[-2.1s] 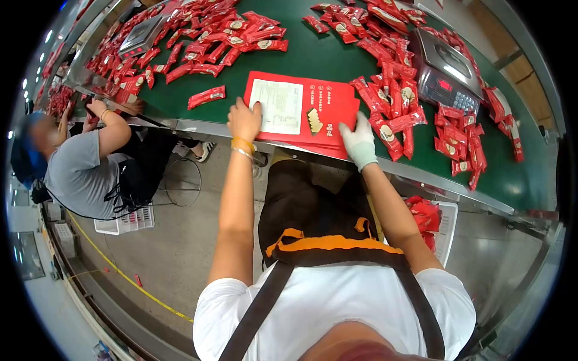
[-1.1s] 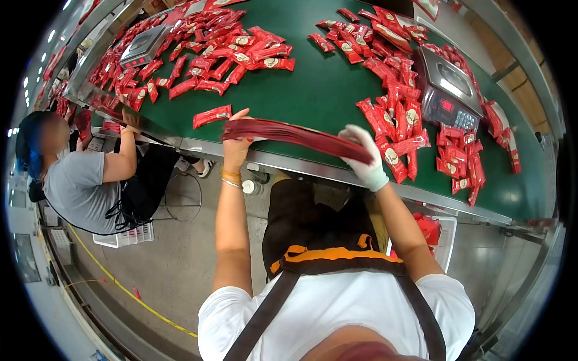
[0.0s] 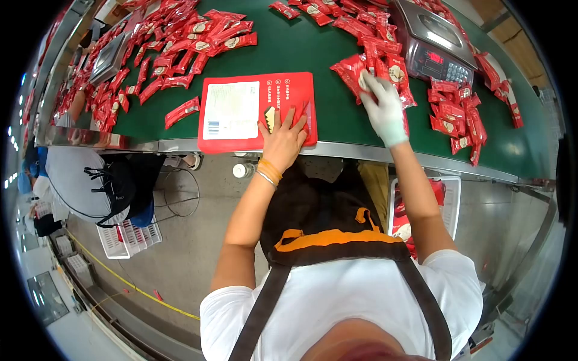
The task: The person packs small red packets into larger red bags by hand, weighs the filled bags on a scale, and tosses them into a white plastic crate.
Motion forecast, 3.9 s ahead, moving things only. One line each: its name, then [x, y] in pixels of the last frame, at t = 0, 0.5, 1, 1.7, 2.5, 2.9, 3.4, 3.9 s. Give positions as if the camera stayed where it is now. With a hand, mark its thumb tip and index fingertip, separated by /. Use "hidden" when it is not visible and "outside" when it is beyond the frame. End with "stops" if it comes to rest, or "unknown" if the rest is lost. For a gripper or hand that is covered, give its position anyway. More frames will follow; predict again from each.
red bag with white label: [257, 111] [255, 110] [254, 107] [271, 107] [275, 102] [274, 104] [274, 104] hidden
bunch of small red packets: [350, 74] [348, 73] [314, 104] hidden hidden hidden hidden hidden
left hand: [305, 130]/[303, 115] [307, 106]/[299, 90] [287, 109]/[287, 108] [309, 95]/[305, 90] [268, 76]/[266, 76] [263, 83]/[257, 64] [267, 81]/[256, 64] unknown
right hand: [363, 95]/[364, 75] [353, 92]/[351, 67] [333, 121]/[320, 97] [295, 120]/[286, 111] [290, 113]/[281, 106] [290, 114]/[281, 107] [402, 117]/[392, 96] [370, 93]/[370, 68]

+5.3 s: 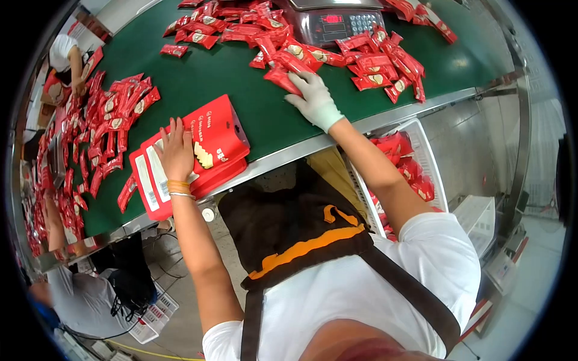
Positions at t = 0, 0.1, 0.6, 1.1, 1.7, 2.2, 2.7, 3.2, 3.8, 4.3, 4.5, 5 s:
small red packet: [284, 81] [254, 95] stops
bunch of small red packets: [372, 65] [372, 65] [372, 63] [364, 60] [328, 103] [228, 122] hidden hidden hidden hidden hidden hidden
small red packet: [397, 88] [397, 88] [397, 88] [397, 88] [397, 88] [397, 88] [397, 88] [397, 88] [339, 91] [242, 132] hidden hidden
right hand: [298, 90]/[295, 73] [313, 78]/[308, 64] [379, 86]/[367, 71] [377, 67]/[367, 46] [346, 115]/[338, 94] [244, 125]/[226, 115] [230, 130]/[225, 126] [246, 117]/[234, 114] [352, 93]/[349, 83] [249, 131]/[245, 119] [208, 131]/[206, 127] [201, 158]/[194, 147]

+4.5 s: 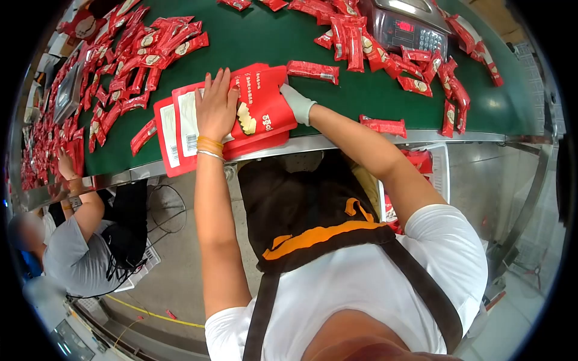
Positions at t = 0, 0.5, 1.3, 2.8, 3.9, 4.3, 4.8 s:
red bag with white label: [235, 110] [233, 114] outside hidden hidden hidden hidden
small red packet: [313, 72] [313, 72] [313, 72] [313, 72] [313, 72] [305, 59] [305, 67]
small red packet: [383, 126] [383, 126] [383, 126] [383, 126] [383, 126] [306, 70] [301, 76]
left hand: [235, 86]/[227, 68] [243, 85]/[235, 68] [321, 106]/[314, 82] [327, 119]/[323, 109] [285, 118]/[279, 101] [266, 128]/[267, 109] [256, 105]/[244, 97]
right hand: [260, 93]/[257, 88] [243, 118]/[237, 105] [395, 21]/[392, 19] [527, 138]/[522, 134] [412, 146]/[417, 130] [326, 74]/[316, 58] [319, 84]/[305, 61]

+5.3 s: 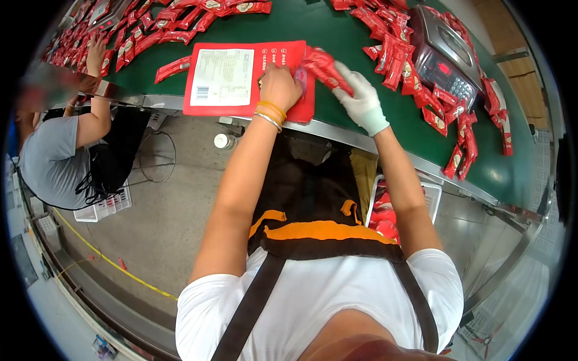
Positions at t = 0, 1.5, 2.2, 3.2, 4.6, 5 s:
red bag with white label: [246, 78] [299, 91] [293, 84] [299, 82] [301, 81] [296, 82]
bunch of small red packets: [391, 61] [391, 61] [391, 61] [407, 65] hidden hidden
bunch of small red packets: hidden hidden hidden hidden [406, 64] [398, 81]
left hand: [291, 78]/[283, 72] [299, 57]/[300, 46] [290, 56]/[291, 38] [295, 61]/[287, 41] [304, 63]/[298, 44] [299, 61]/[292, 42]
right hand: [338, 88]/[336, 63] [307, 101]/[301, 87] [309, 102]/[305, 88] [407, 84]/[419, 65] [411, 87]/[414, 67] [394, 106]/[399, 84]

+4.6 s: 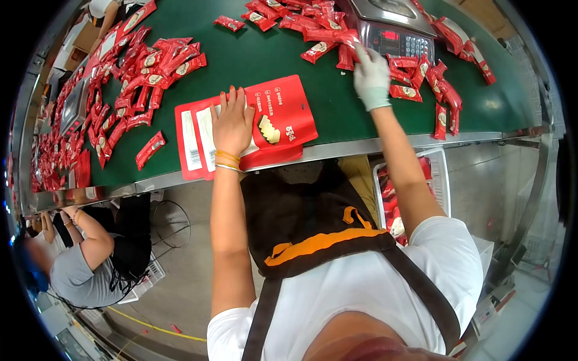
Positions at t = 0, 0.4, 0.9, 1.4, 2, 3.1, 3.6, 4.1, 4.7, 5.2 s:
red bag with white label: [256, 120] [251, 123] [251, 124] [252, 120] [250, 121] [256, 119] [373, 18] [413, 14] [413, 14] [415, 9]
bunch of small red packets: [349, 51] [346, 74] hidden hidden hidden hidden hidden hidden hidden hidden
small red packet: hidden [331, 56] [331, 56] [332, 60] [322, 107] hidden hidden hidden hidden hidden
left hand: [250, 103]/[237, 85] [244, 103]/[232, 86] [244, 102]/[234, 83] [247, 102]/[237, 85] [247, 102]/[237, 84] [261, 82]/[257, 82] [322, 107]/[318, 88] [329, 129]/[320, 114] [328, 129]/[321, 119] [328, 126]/[317, 108]
right hand: [364, 70]/[358, 50] [353, 101]/[348, 76] [272, 118]/[261, 107] [338, 60]/[326, 50] [315, 102]/[310, 95] [301, 91]/[299, 75] [393, 27]/[387, 28] [444, 64]/[427, 67] [408, 83]/[402, 88] outside

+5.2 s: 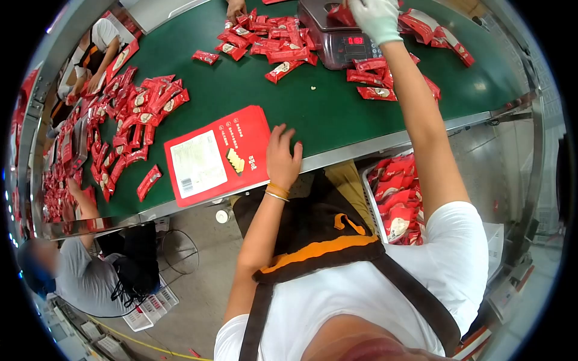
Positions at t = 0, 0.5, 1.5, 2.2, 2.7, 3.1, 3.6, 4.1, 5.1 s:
red bag with white label: [357, 11] [266, 134] [220, 128] [235, 143] [228, 147] [230, 140] [357, 16] [347, 26] [347, 26]
small red packet: hidden [272, 125] [291, 100] [298, 108] stops
small red packet: [377, 93] [377, 93] [377, 93] [311, 108] hidden hidden hidden hidden hidden
left hand: [302, 142]/[289, 127] [255, 136]/[239, 121] [208, 153]/[190, 142] [220, 148]/[203, 131] [219, 150]/[202, 134] [203, 153]/[185, 139] [273, 145]/[264, 132] [272, 146]/[266, 138] [216, 273]/outside
right hand: outside [316, 251]/[323, 214] [291, 106]/[290, 89] [321, 109]/[316, 98] [243, 110]/[234, 124] [247, 109]/[248, 106] [373, 17]/[373, 15] [386, 106]/[379, 105] [366, 112]/[362, 110]

